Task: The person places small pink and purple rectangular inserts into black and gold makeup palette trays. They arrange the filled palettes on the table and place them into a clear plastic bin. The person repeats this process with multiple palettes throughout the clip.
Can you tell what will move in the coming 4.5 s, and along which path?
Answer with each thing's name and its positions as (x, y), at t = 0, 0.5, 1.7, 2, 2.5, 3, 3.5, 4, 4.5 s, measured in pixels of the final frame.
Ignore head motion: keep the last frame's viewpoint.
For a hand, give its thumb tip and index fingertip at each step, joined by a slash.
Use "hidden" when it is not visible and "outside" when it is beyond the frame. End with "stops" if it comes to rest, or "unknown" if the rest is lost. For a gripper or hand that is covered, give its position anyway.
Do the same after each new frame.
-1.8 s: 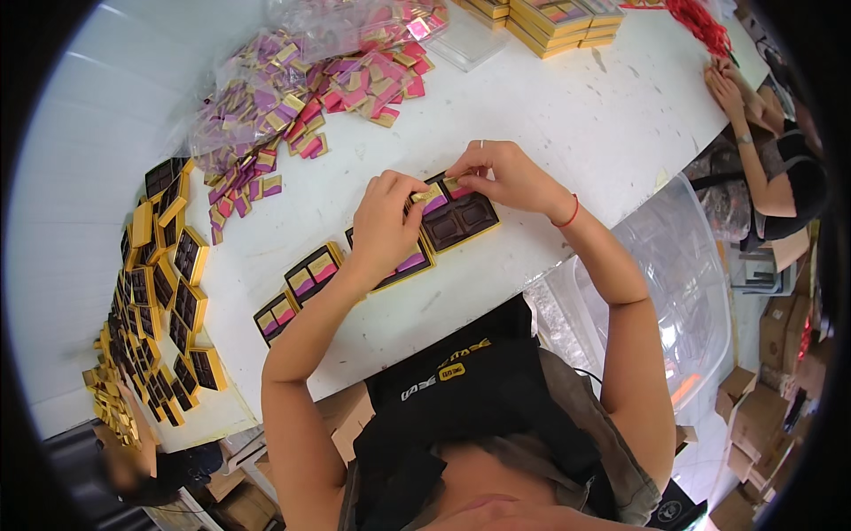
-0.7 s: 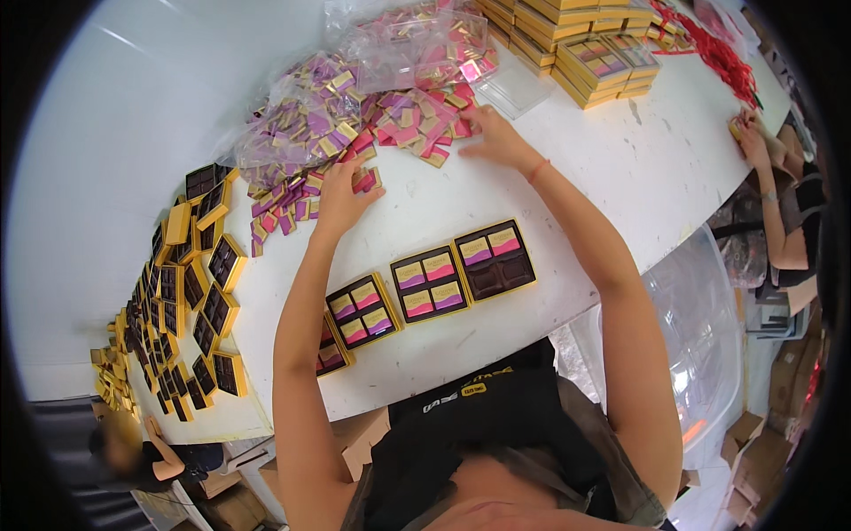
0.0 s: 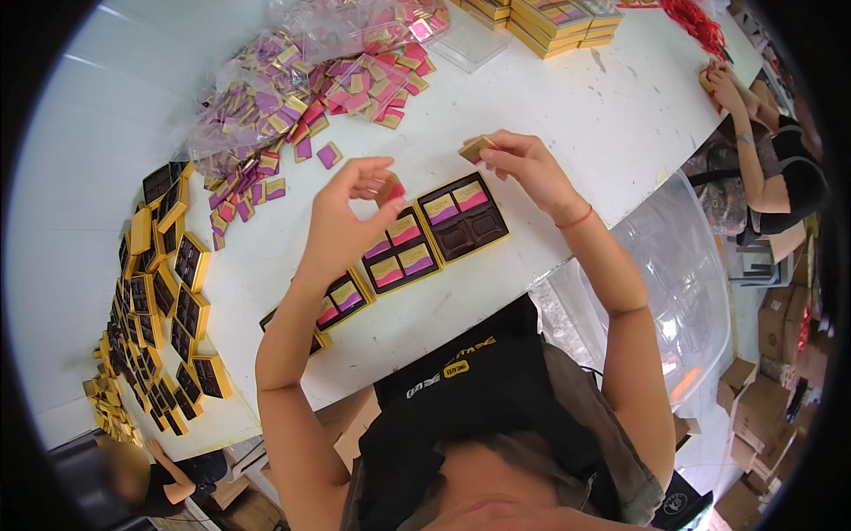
clear plastic lid: hidden hidden hidden hidden hidden hidden hidden (450, 38) (405, 184)
pink and gold insert: (390, 190) (418, 229) (461, 239) (461, 240) (457, 247) stops
pink and gold insert: (476, 149) (506, 193) (520, 191) (509, 198) (418, 157) stops
purple and gold insert: (328, 155) (328, 155) (328, 155) (328, 155) (333, 155) (471, 195) (487, 235) stops
left hand: (399, 203)/(389, 163) (428, 245)/(420, 195) (453, 281)/(456, 240) (455, 272)/(460, 246) (327, 155)/(324, 147) (446, 189)/(449, 182) (464, 274)/(456, 210) (390, 118)/(349, 80) (300, 353)/(255, 298)
right hand: (485, 153)/(468, 145) (511, 192)/(511, 182) (526, 193)/(528, 179) (513, 197)/(516, 184) (454, 151)/(445, 124) (479, 208)/(464, 178) (498, 253)/(488, 236) (446, 57)/(460, 20) (412, 144)/(391, 108)

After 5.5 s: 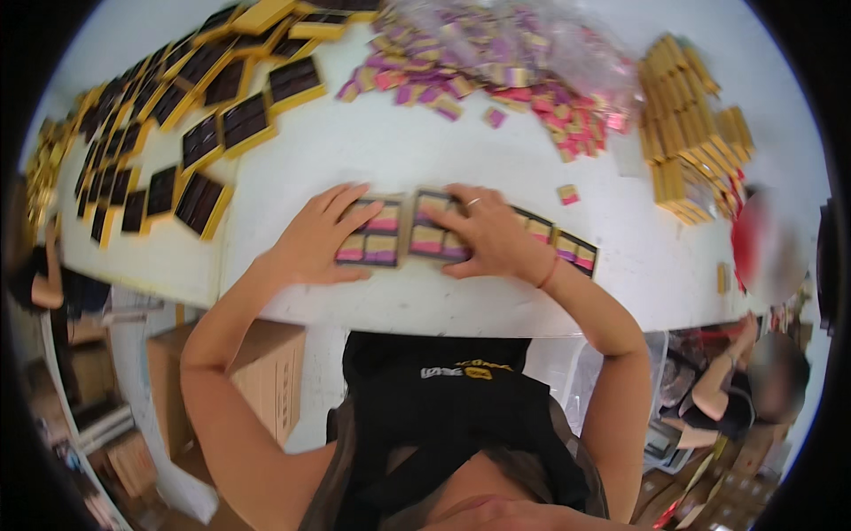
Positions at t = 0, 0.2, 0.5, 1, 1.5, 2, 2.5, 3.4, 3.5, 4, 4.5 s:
black and gold palette tray: (529, 232) (529, 232) (529, 232) (529, 232) (529, 232) (529, 232) (529, 232) (529, 232) (532, 240) (548, 205) (546, 205)
black and gold palette tray: (574, 255) (574, 255) (574, 255) (574, 255) (574, 255) (574, 255) (574, 255) (574, 255) (571, 258) (596, 223) (592, 225)
clear plastic lid: (368, 231) (373, 230) (388, 227) stops
clear plastic lid: hidden hidden hidden (584, 80) (498, 256) (507, 248) (518, 236) (518, 237) (517, 238) (533, 204) (532, 204)
clear plastic lid: hidden hidden hidden (636, 103) (576, 279) (568, 308) (578, 283) (566, 254) (566, 258) (592, 223) (588, 225)
clear plastic lid: hidden hidden hidden (636, 109) (562, 290) (551, 261) stops
left hand: (358, 272)/(375, 207) (358, 270)/(370, 209) (517, 116)/(531, 89) (570, 92)/(569, 73) (499, 279)/(509, 255) (519, 226)/(515, 213) (529, 234)/(539, 213) (503, 265)/(548, 207) (504, 271)/(546, 211) (526, 239)/(558, 197) (516, 237)/(563, 213)
right hand: (443, 270)/(424, 211) (444, 249)/(439, 184) (579, 100)/(604, 59) (639, 116)/(649, 90) (595, 288)/(606, 255) (564, 313)/(596, 295) (583, 293)/(608, 278) (558, 260)/(573, 226) (548, 281)/(565, 234) (570, 248)/(593, 210) (576, 258)/(582, 217)

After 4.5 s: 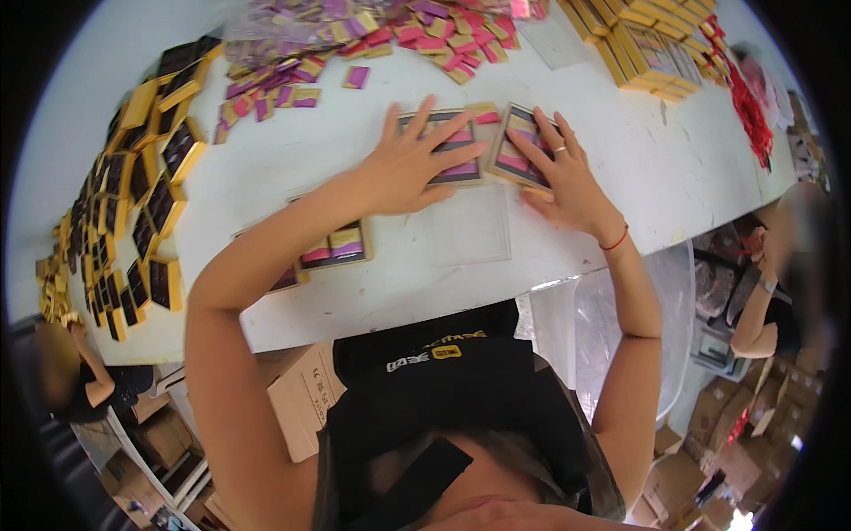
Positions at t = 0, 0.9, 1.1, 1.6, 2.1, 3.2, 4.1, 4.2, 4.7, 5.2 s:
black and gold palette tray: (281, 275) (281, 275) (262, 249) (268, 259) (320, 184) (679, 38) hidden hidden hidden hidden
black and gold palette tray: (332, 239) (332, 239) (327, 222) (260, 236) (308, 147) (687, 25) hidden hidden hidden hidden
clear plastic lid: (281, 275) (281, 275) (261, 249) hidden hidden hidden hidden hidden hidden hidden
clear plastic lid: (332, 239) (332, 239) (327, 222) (260, 236) (305, 144) (688, 23) hidden hidden hidden hidden
black and gold palette tray: (164, 284) (164, 284) (164, 284) (164, 284) (164, 284) (164, 284) (164, 284) (164, 284) (215, 259) (256, 245)
black and gold palette tray: (165, 206) (165, 206) (165, 206) (165, 206) (165, 206) (165, 206) (165, 206) (165, 206) (165, 206) (282, 182)
left hand: (441, 190)/(483, 144) (259, 288)/(223, 212) (236, 257)/(236, 228) (224, 232)/(258, 203) (251, 189)/(289, 153) (644, 41)/(613, 17) (469, 166)/(471, 119) (245, 181)/(212, 160) (226, 292)/(208, 286) (243, 298)/(225, 308)
right hand: (527, 189)/(512, 140) (372, 270)/(310, 191) (372, 260)/(321, 179) (308, 273)/(253, 186) (312, 239)/(350, 132) (727, 66)/(715, 53) (580, 349)/(583, 325) (587, 316)/(584, 290) (202, 208)/(176, 210) (330, 185)/(298, 195)

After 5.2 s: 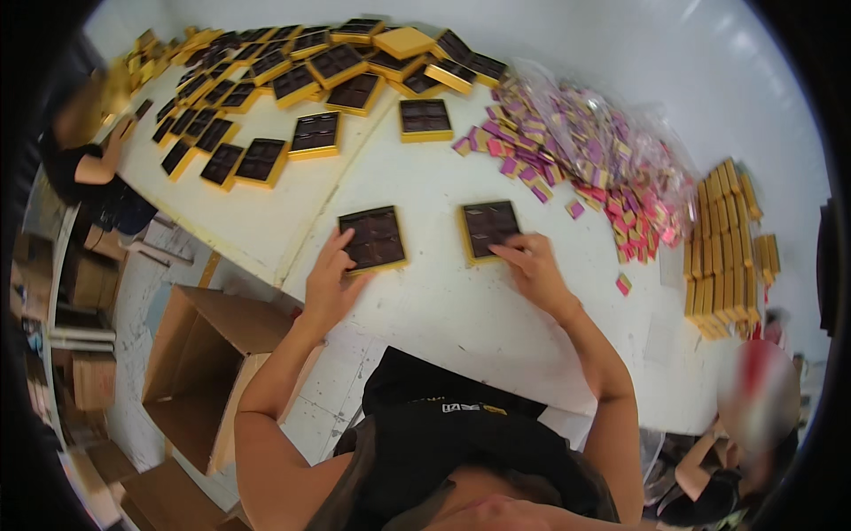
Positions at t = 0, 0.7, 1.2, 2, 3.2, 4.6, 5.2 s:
black and gold palette tray: (372, 239) (584, 308) stops
black and gold palette tray: (489, 230) (569, 331) (569, 331) (604, 342) (614, 342) stops
black and gold palette tray: (315, 134) (315, 134) (361, 191) (479, 252) stops
black and gold palette tray: (425, 119) (425, 119) (431, 153) (536, 283) stops
pink and gold insert: (624, 283) (624, 283) (624, 283) (624, 283) (526, 258) (500, 247) (500, 247)
purple and gold insert: (574, 208) (574, 208) (574, 208) (574, 208) (472, 226) (475, 237) (475, 237)
left hand: (366, 275)/(347, 269) (357, 158)/(344, 130) (365, 226)/(370, 207) (470, 281)/(473, 267) (460, 235)/(475, 222) (493, 197)/(497, 173) (496, 203)/(503, 203)
right hand: (514, 261)/(495, 249) (539, 248)/(540, 228) (434, 177)/(425, 169) (614, 369)/(624, 354) (532, 265)/(524, 254) (541, 233)/(551, 202) (600, 228)/(606, 225)

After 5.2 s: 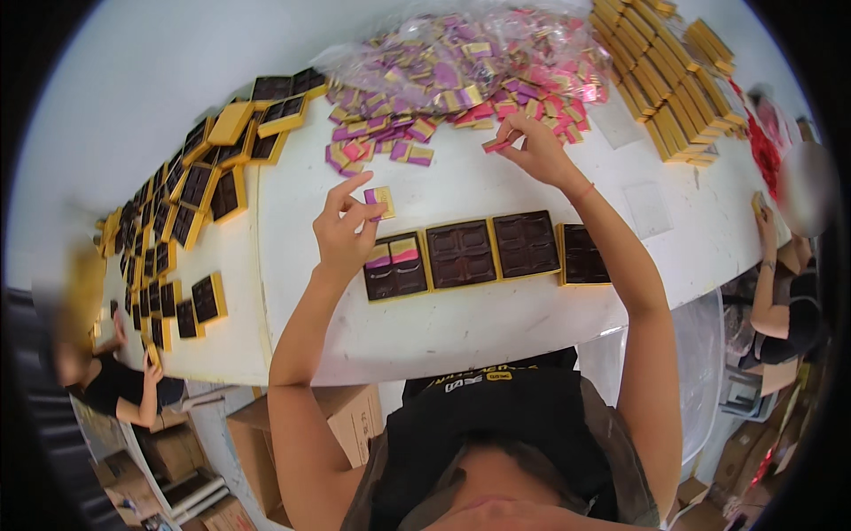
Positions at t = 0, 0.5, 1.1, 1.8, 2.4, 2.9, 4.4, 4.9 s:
purple and gold insert: (379, 203) (372, 289) (382, 284) (335, 273) (375, 279) (410, 273) hidden hidden
pink and gold insert: (497, 143) (433, 271) (406, 278) (371, 285) hidden hidden hidden hidden
pink and gold insert: hidden hidden hidden hidden hidden hidden (434, 232) (450, 241)
left hand: (373, 210)/(376, 208) (364, 292)/(374, 281) (375, 302)/(379, 289) (343, 283)/(338, 271) (370, 287)/(370, 276) (410, 303)/(410, 273) (434, 234)/(433, 225) (447, 272)/(441, 235)
right hand: (500, 146)/(504, 140) (452, 267)/(461, 270) (433, 290)/(414, 282) (382, 295)/(376, 285) (399, 335)/(385, 291) (477, 287)/(473, 251) (489, 228)/(477, 216) (482, 241)/(470, 226)

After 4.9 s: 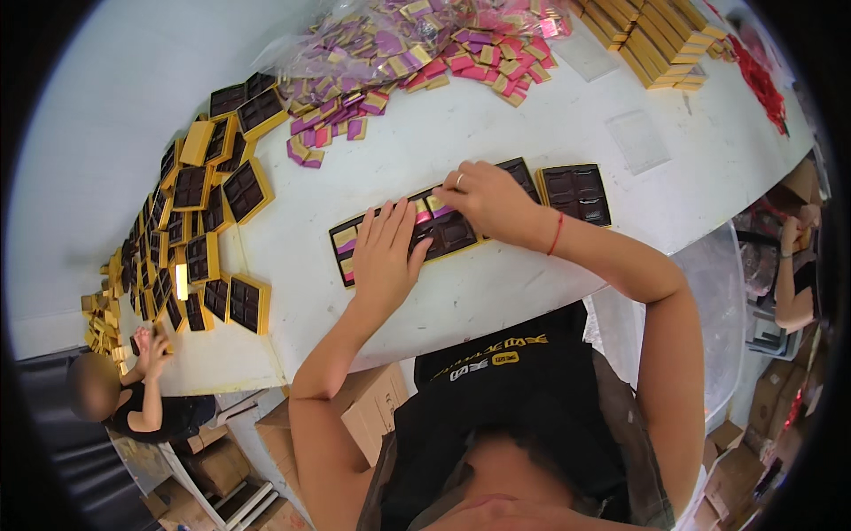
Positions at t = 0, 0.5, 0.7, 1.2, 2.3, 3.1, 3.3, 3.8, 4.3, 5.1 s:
purple and gold insert: hidden hidden (353, 128) (362, 164) (415, 250) (427, 249) (428, 245) (431, 245) (442, 245) (442, 245)
pink and gold insert: hidden hidden hidden (466, 169) (459, 233) (456, 238) (453, 239) (460, 241) (459, 241) hidden
pink and gold insert: hidden hidden hidden (497, 111) (497, 111) (497, 111) (497, 111) (497, 111) (500, 111) (506, 174)
purple and gold insert: hidden hidden hidden hidden hidden hidden hidden hidden (307, 157) (480, 185)
left hand: (426, 243)/(413, 206) (388, 171)/(376, 158) (363, 132)/(350, 123) (362, 170)/(356, 152) (415, 257)/(411, 239) (426, 279)/(432, 251) (444, 292)/(438, 249) (441, 284)/(436, 251) (310, 154)/(295, 143) (487, 188)/(483, 176)
right hand: (458, 204)/(442, 191) (508, 108)/(486, 92) (517, 85)/(504, 79) (480, 182)/(474, 156) (471, 249)/(455, 221) (483, 252)/(458, 234) (482, 257)/(457, 237) (479, 275)/(460, 241) (511, 127)/(508, 103) (513, 176)/(514, 162)

